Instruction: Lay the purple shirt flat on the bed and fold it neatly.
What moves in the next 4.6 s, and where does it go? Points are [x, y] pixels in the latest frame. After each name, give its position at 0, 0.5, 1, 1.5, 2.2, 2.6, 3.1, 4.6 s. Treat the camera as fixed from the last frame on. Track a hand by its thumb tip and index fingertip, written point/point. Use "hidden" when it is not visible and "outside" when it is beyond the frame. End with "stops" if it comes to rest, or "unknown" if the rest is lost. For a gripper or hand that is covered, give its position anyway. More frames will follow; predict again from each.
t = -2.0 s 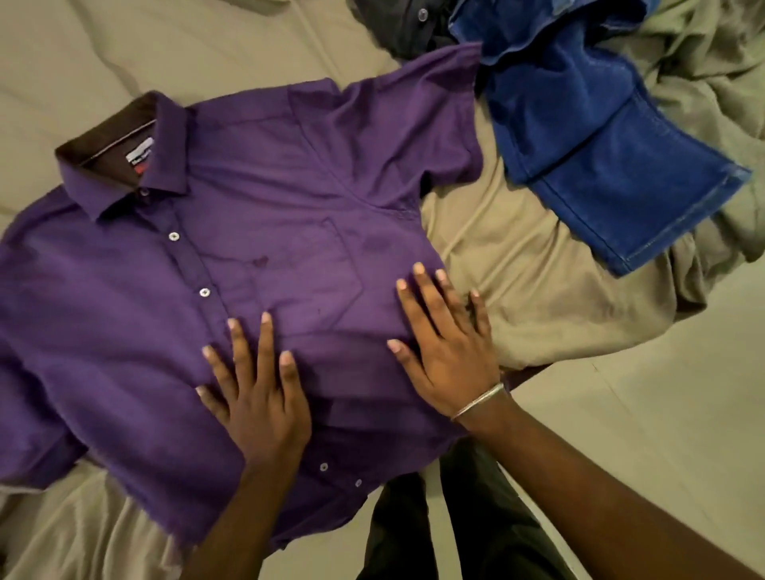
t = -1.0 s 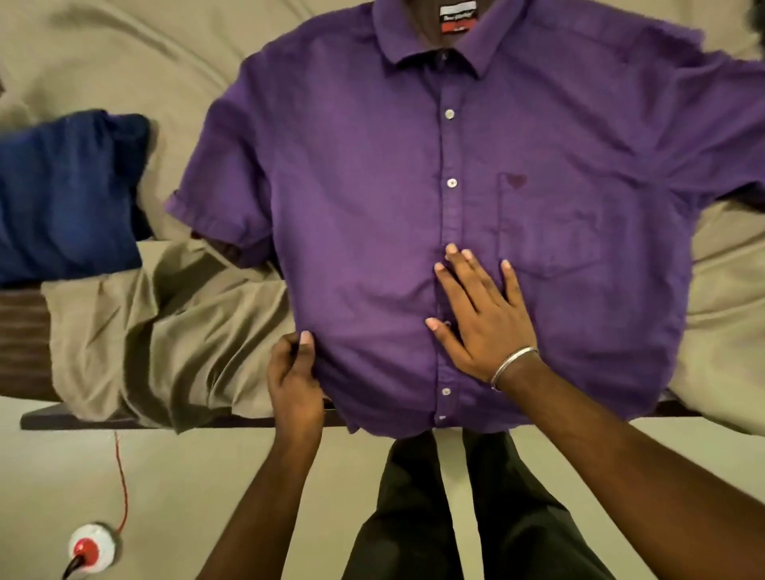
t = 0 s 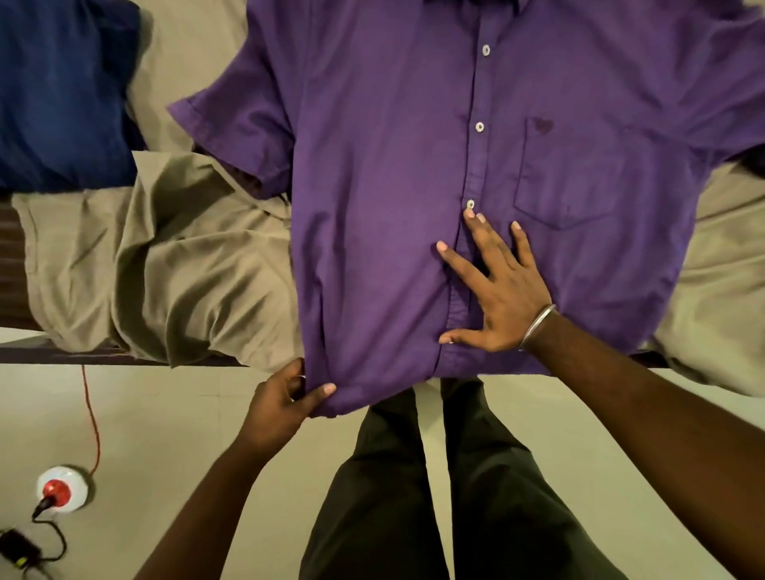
purple short-sleeved shirt: [472, 173] [476, 168] [482, 163] [486, 173] [488, 180] [486, 183] [490, 169] [694, 98]
left hand: [337, 389]/[328, 367] [284, 363]/[283, 359] [316, 334]/[302, 338] [338, 374]/[300, 342] [375, 282]/[366, 241] [353, 271]/[330, 225] [265, 126]/[175, 127] outside
right hand: [438, 326]/[446, 236] [415, 269]/[438, 188] [439, 303]/[462, 203] [427, 364]/[438, 275] [592, 264]/[616, 222] [587, 287]/[646, 236] [405, 190]/[441, 124] [648, 105]/[685, 24]

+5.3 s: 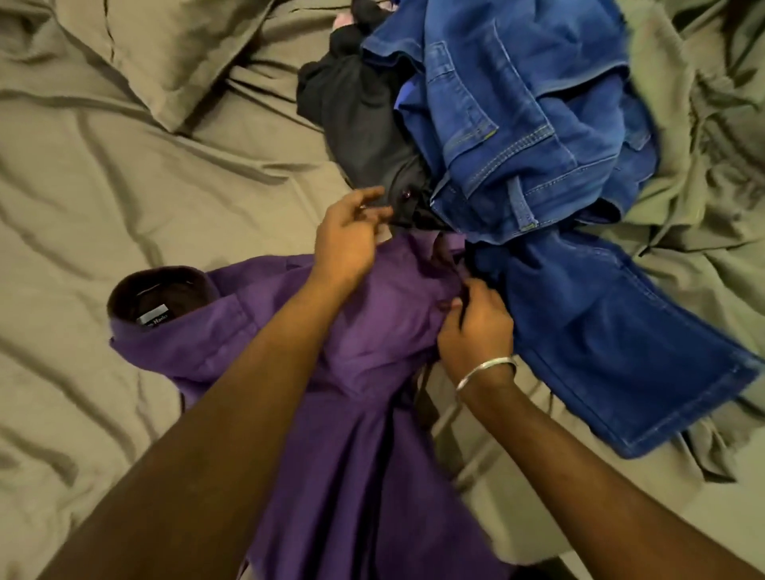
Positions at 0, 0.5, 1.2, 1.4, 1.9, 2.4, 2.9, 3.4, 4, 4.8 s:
purple short-sleeved shirt: [341, 389] [349, 385] [360, 392] [346, 379] [343, 406] [352, 409] [345, 394] [357, 404] [349, 421] [369, 404]
left hand: [373, 217]/[384, 199] [350, 237]/[348, 239] [378, 263]/[374, 253] [371, 339]/[373, 323] [362, 370]/[351, 328] [379, 379]/[356, 334] [304, 528]/[278, 522] [314, 571]/[308, 576] outside outside
right hand: [451, 298]/[459, 284] [455, 303]/[467, 309] [444, 369]/[479, 358] [363, 492]/[397, 478] [403, 551]/[426, 532] outside/[514, 574] outside/[506, 546] outside outside outside

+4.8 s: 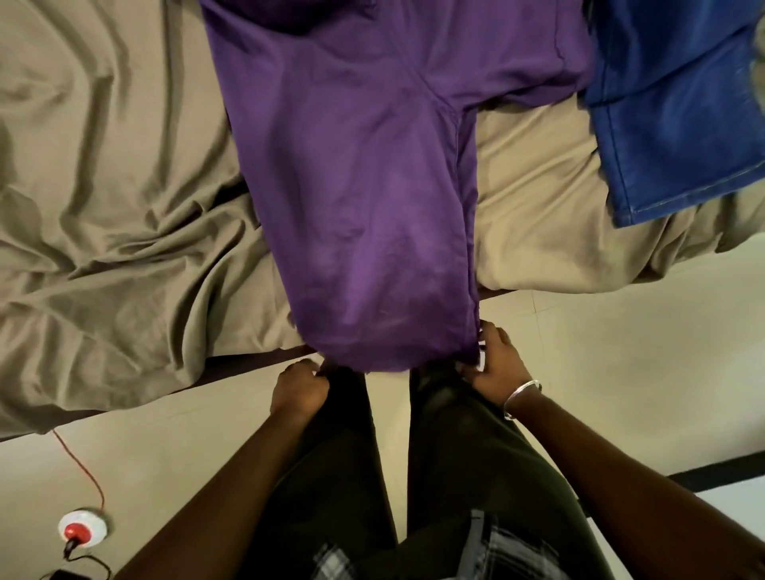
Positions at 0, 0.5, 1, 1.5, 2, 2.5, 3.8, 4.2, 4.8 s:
purple short-sleeved shirt: [371, 155] [366, 111] [349, 108] [364, 96] [371, 94] [377, 87] [376, 102] stops
blue denim jeans: [675, 108] [675, 108] [675, 108] [675, 108] [675, 108] [675, 108] outside outside outside
left hand: [318, 376]/[320, 371] [315, 128]/[306, 72] [273, 38]/outside outside outside outside [428, 9]/outside [438, 63]/outside [428, 74]/[421, 15]
right hand: [459, 362]/[471, 332] [438, 168]/[459, 170] [394, 107]/[421, 52] outside outside outside [569, 11]/[606, 24] outside/[639, 37] outside

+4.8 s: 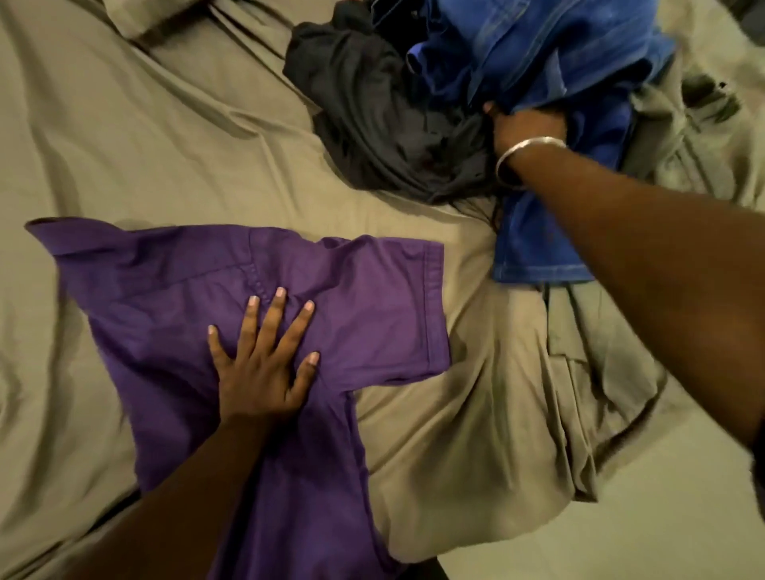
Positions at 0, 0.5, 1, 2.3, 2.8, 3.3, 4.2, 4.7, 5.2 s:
purple short-sleeved shirt: [257, 383] [257, 383] [253, 394] [237, 421] [225, 434] [233, 419] [239, 405] [245, 407] [255, 397]
blue denim jeans: [550, 78] [563, 222] stops
left hand: [313, 353]/[303, 306] [310, 351]/[301, 304] [302, 350]/[290, 310] [215, 330]/[120, 288] [226, 386]/[258, 347] [313, 457]/[326, 437] [352, 527]/[369, 513] [383, 565]/[386, 546] [356, 579]/[364, 569]
right hand: [496, 96]/[520, 110] [437, 232]/[476, 215] [408, 263]/[436, 257] [283, 439]/[273, 397] [342, 481]/[365, 455] [361, 575]/[379, 536] outside outside/[387, 573] outside

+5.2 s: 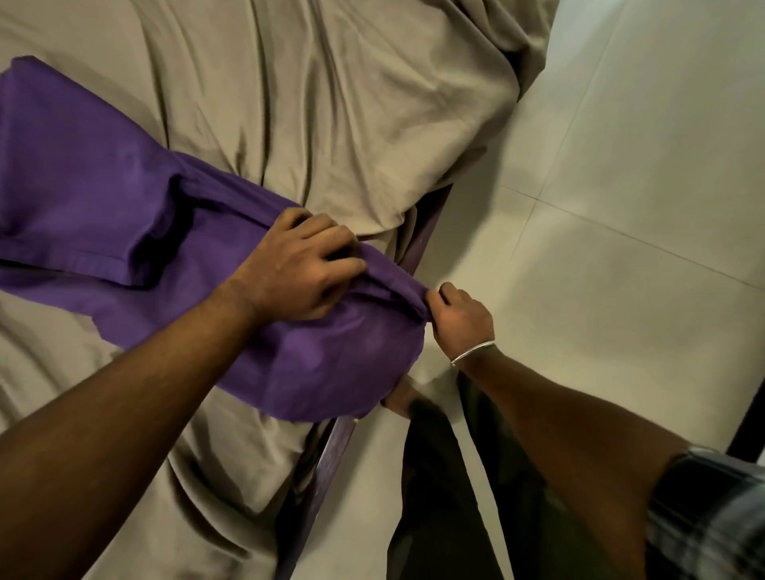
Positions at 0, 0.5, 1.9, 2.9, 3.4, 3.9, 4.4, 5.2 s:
purple short-sleeved shirt: [203, 251] [206, 255] [226, 274] [272, 313] [257, 303] [249, 298] [192, 276] [189, 275]
left hand: [354, 265]/[361, 259] [363, 257]/[373, 245] [374, 408]/[340, 408] [387, 471]/[383, 449] [401, 475]/[399, 450] [391, 466]/[399, 448] [301, 394]/[302, 396] [247, 401]/[250, 426]
right hand: [438, 318]/[437, 302] [403, 306]/[416, 281] [417, 302]/[422, 289] [476, 345]/[460, 345] [476, 328]/[465, 331] [463, 336]/[461, 338] [380, 276]/[367, 271] [342, 239]/[373, 222]

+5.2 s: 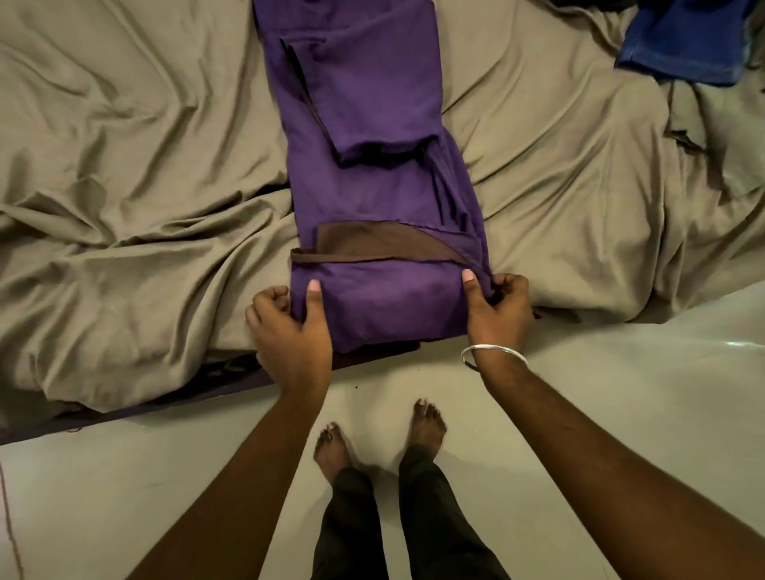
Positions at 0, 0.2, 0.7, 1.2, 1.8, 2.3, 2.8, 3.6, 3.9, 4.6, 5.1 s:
purple short-sleeved shirt: [377, 185] [374, 170] [375, 178] [363, 124] [370, 110] [363, 95] [365, 114] [359, 90] [353, 79] [350, 108] [348, 108]
left hand: [314, 281]/[288, 295] [335, 321]/[305, 323] [334, 328]/[320, 334] [291, 256]/[291, 247] [328, 188]/[305, 205] [292, 164]/[291, 198] [319, 172]/[303, 178] [293, 58]/[289, 81] [257, 71]/[266, 102] [254, 8]/[248, 27] outside/[288, 27]
right hand: [466, 268]/[490, 280] [452, 276]/[481, 268] [461, 298]/[490, 280] [496, 253]/[493, 242] [457, 148]/[477, 175] [459, 126]/[473, 160] [450, 154]/[450, 163] [437, 22]/[435, 92] [431, 50]/[420, 90] [372, 22]/[388, 58] [384, 26]/[405, 58]

